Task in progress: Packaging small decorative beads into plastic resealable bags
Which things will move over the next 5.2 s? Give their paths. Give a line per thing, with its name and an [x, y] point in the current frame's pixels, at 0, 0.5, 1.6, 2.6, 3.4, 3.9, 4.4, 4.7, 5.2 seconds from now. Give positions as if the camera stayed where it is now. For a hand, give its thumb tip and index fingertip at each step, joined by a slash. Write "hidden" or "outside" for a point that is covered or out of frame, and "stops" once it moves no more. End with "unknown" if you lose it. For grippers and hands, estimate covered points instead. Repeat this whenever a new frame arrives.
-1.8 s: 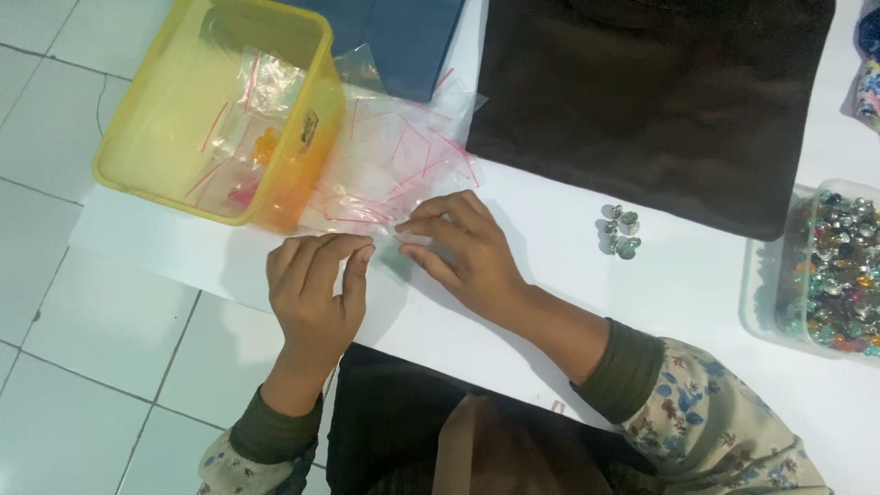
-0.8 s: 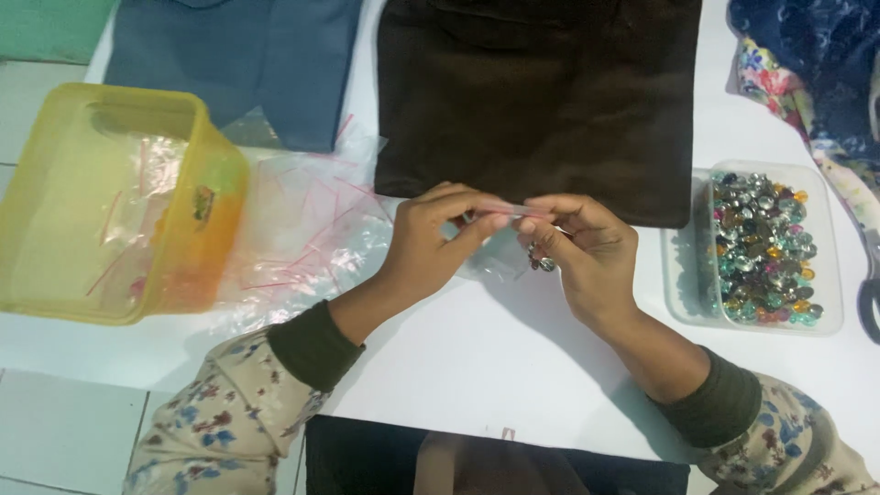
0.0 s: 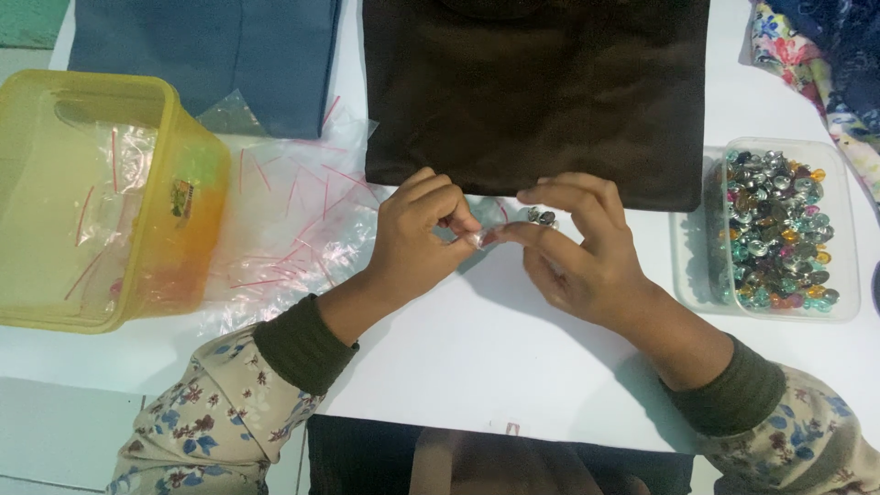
small clear zip bag: [484, 231] [487, 243] [486, 228] [510, 247] [491, 232] [507, 252] [491, 236] [486, 232] [503, 242]
left hand: [485, 223]/[466, 230] [481, 240]/[491, 239] [505, 251]/[493, 195] [525, 268]/[523, 214] [509, 247]/[504, 202] [529, 270]/[529, 221] [512, 249]/[506, 200] [505, 243]/[501, 196] [514, 260]/[513, 205]
right hand: [517, 223]/[503, 229] [491, 262]/[495, 246] [537, 236]/[534, 230] [546, 249]/[539, 242] [544, 251]/[538, 244] [539, 258]/[537, 251] [529, 242]/[527, 236] [533, 233]/[533, 234] [557, 226]/[559, 213]

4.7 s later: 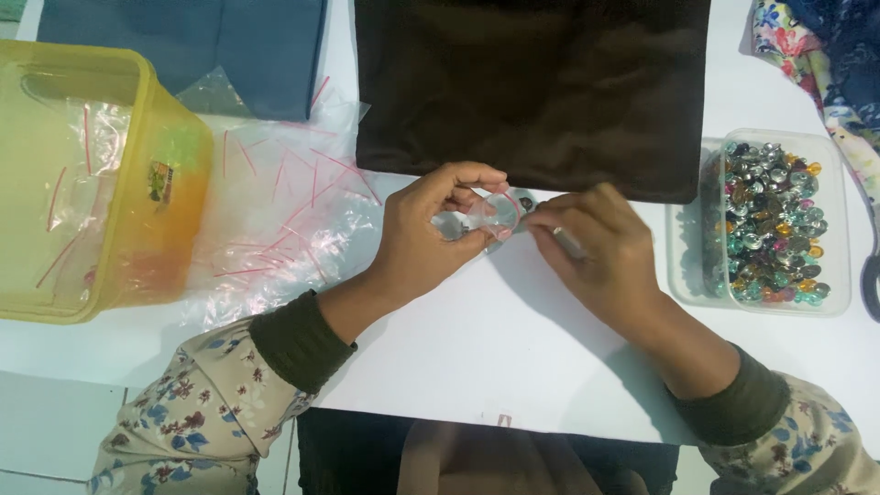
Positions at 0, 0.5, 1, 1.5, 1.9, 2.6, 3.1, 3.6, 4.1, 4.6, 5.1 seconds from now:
small clear zip bag: [484, 217] [501, 228] [492, 217] [511, 246] [492, 214] [510, 242] [494, 222] [509, 232] [498, 225] [491, 220] [506, 237]
silver-gray bead: hidden [556, 228] [567, 228] [526, 261] hidden hidden hidden hidden hidden hidden hidden
silver-gray bead: hidden [550, 217] [550, 217] [550, 217] [550, 217] [543, 237] hidden hidden hidden hidden hidden
silver-gray bead: [546, 205] [546, 205] [546, 205] [546, 205] [546, 205] [546, 205] [544, 206] [570, 205] [558, 214] [547, 223] [535, 232]
left hand: [503, 229]/[500, 180] [511, 246]/[513, 190] [508, 234]/[508, 182] [530, 267]/[532, 208] [513, 236]/[506, 176] [527, 256]/[531, 199] [512, 243]/[510, 185] [522, 254]/[518, 189] [516, 244]/[511, 185] [510, 234]/[502, 175] [532, 252]/[525, 194]
right hand: [531, 219]/[532, 220] [558, 212]/[561, 198] [562, 235]/[565, 204] [528, 263]/[546, 226] [550, 224]/[560, 186] [534, 251]/[553, 227] [548, 208]/[541, 192] [569, 208]/[572, 199] [539, 207]/[540, 197] [530, 220]/[521, 222] [543, 242]/[547, 211]

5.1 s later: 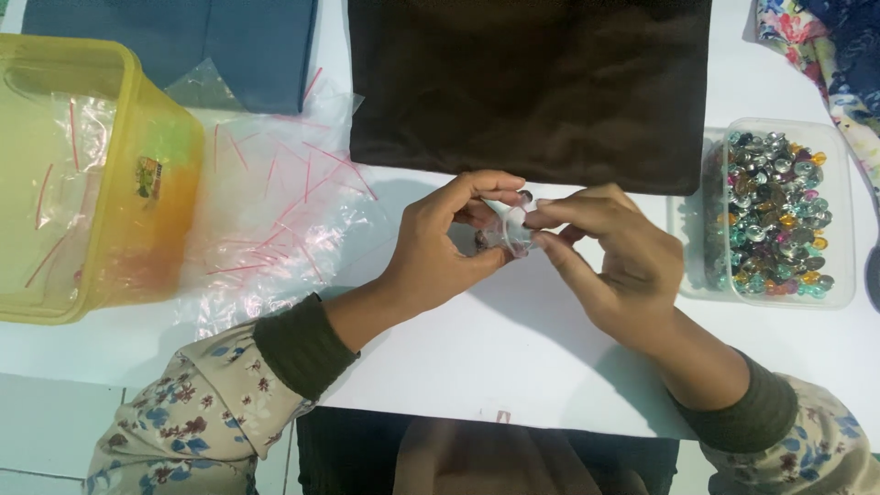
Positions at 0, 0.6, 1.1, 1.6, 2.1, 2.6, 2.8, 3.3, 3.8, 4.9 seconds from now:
small clear zip bag: [500, 231] [493, 224] [488, 219] [499, 230] [491, 232] [512, 233] [495, 247] [317, 322] outside outside
silver-gray bead: [525, 197] hidden hidden [519, 226] hidden hidden hidden hidden hidden hidden
left hand: [527, 246]/[520, 187] [516, 238]/[504, 173] [511, 236]/[499, 168] [525, 244]/[514, 177] [522, 246]/[530, 187] [512, 217]/[529, 216] [514, 219]/[506, 224] [356, 258]/[355, 270] [58, 341]/outside outside
right hand: [537, 237]/[542, 205] [533, 199]/[522, 198] [534, 200]/[537, 193] [527, 231]/[522, 226] [526, 232]/[524, 219] [542, 215]/[553, 178] [511, 235]/[520, 231] [406, 259]/[404, 254] [45, 299]/[56, 275] [7, 238]/outside

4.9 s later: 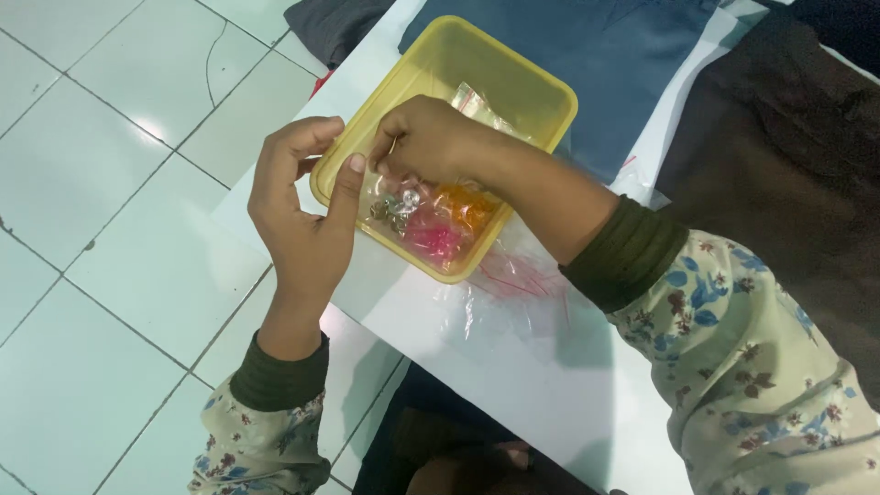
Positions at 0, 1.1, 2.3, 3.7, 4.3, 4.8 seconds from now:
small clear zip bag: [400, 201] [409, 181] [372, 195] [549, 326] hidden hidden
left hand: [352, 152]/[337, 130] [373, 159]/[364, 173] [322, 148]/[336, 120] [805, 385]/[849, 370] outside outside
right hand: [387, 166]/[378, 171] [429, 173]/[406, 154] [411, 209]/[412, 200] [791, 404]/[775, 389] outside outside

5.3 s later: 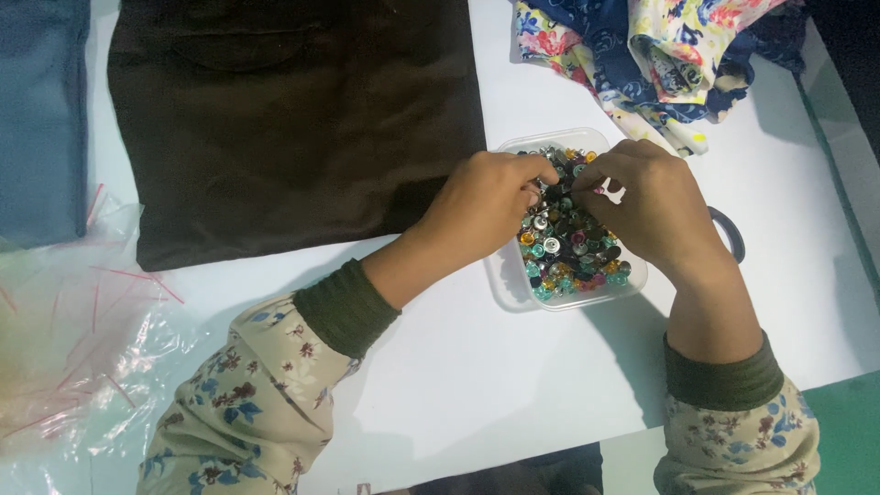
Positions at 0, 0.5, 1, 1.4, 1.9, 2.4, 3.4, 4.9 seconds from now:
teal green bead: hidden hidden hidden hidden hidden [561, 223] [356, 257] [363, 256]
dark shiny bead: hidden hidden hidden hidden hidden [526, 213] [343, 265] [342, 253]
left hand: [528, 194]/[549, 182] [530, 199]/[548, 180] [520, 204]/[556, 170] [519, 182]/[561, 151] [530, 206]/[561, 186] [518, 221]/[546, 199] [329, 277]/[337, 250] [532, 235]/[558, 230]
right hand: [584, 196]/[580, 179] [567, 196]/[560, 179] [558, 204]/[555, 183] [543, 248]/[530, 225] [599, 258]/[581, 247] [574, 221]/[565, 217] [355, 266]/[359, 276] [580, 234]/[571, 227]

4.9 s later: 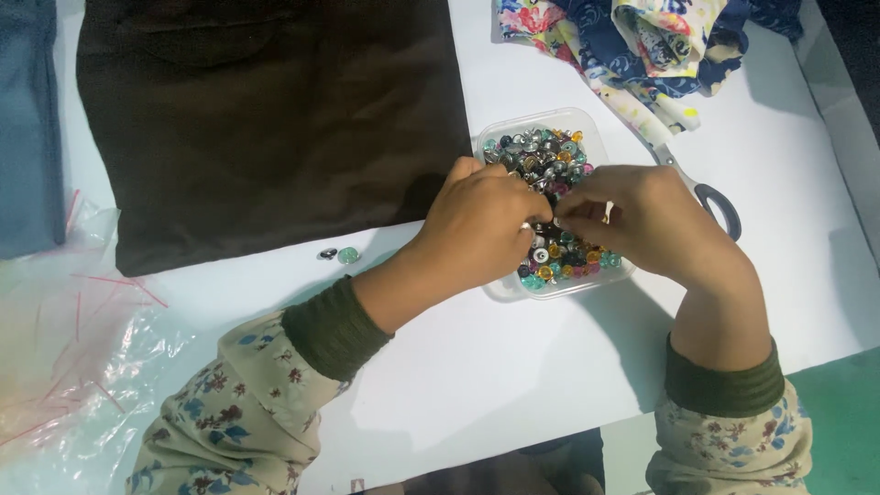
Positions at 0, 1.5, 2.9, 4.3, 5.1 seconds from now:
left hand: [521, 226]/[547, 220] [512, 206]/[523, 203] [517, 213]/[527, 202] [422, 231]/[427, 220] [310, 288]/[311, 276]
right hand: [568, 224]/[559, 217] [569, 194]/[550, 183] [585, 170]/[573, 156] [501, 211]/[515, 216] [319, 282]/[325, 292]

